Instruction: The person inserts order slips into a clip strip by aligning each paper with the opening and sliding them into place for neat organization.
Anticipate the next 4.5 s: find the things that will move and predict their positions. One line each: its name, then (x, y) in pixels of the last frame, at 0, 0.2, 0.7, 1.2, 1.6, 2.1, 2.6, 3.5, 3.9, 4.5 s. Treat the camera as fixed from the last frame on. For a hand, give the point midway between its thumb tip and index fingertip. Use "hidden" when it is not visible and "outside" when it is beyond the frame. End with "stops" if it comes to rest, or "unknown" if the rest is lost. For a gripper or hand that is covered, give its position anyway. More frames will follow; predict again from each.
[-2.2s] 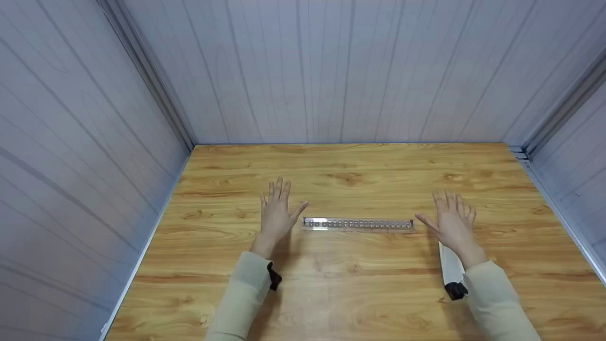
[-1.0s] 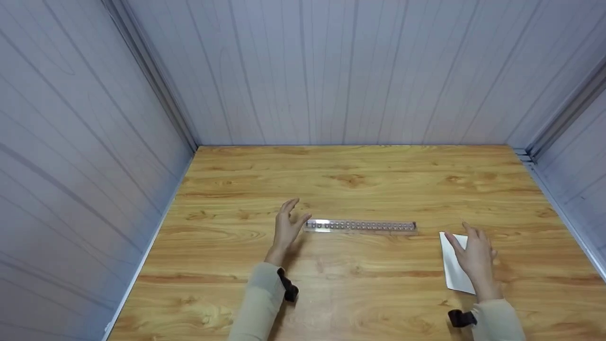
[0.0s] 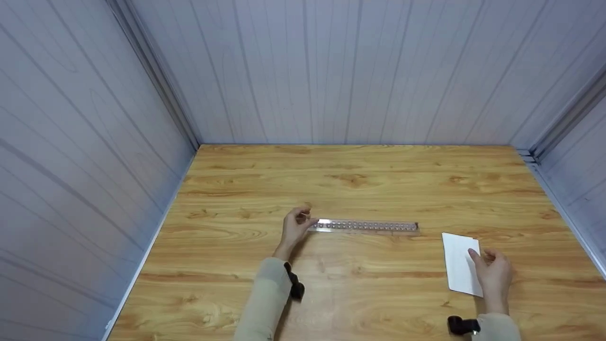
white paper order slip: (463, 264) (463, 264) (463, 264) (463, 265) (464, 265) (465, 266) (465, 267) (460, 264) (454, 263) (440, 261)
right hand: (476, 248) (478, 251) (474, 256) (472, 258) (471, 259) (472, 260) (473, 260) (469, 256) (460, 253) (446, 250)

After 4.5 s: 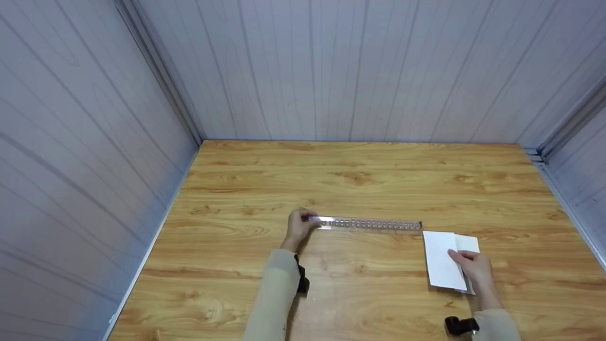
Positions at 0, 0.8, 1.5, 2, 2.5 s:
white paper order slip: (444, 260) (430, 257) (423, 253) (420, 250) (416, 247)
right hand: (450, 250) (432, 249) (423, 249) (421, 247) (417, 244)

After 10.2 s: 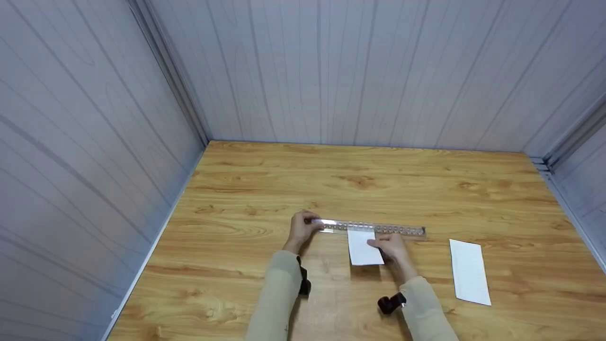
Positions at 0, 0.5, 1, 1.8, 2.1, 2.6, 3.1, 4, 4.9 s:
white paper order slip: (365, 246) (361, 247) (358, 247) (354, 248) (353, 249) (351, 248) (348, 248) (343, 248) (337, 248)
right hand: (369, 243) (367, 243) (363, 243) (358, 243) (356, 243) (354, 242) (352, 243) (350, 242) (343, 242)

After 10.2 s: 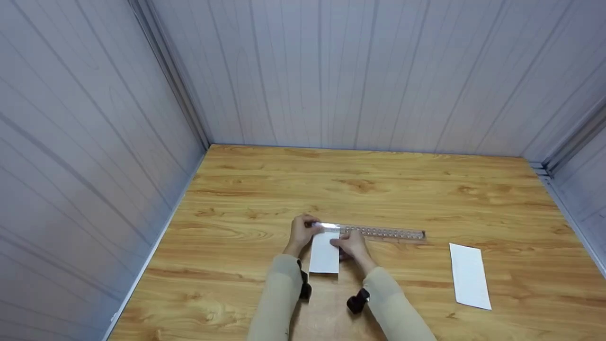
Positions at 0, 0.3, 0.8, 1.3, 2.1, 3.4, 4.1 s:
right hand: (331, 243) (333, 244) (342, 248) (361, 249) (395, 249) (443, 252) (463, 254)

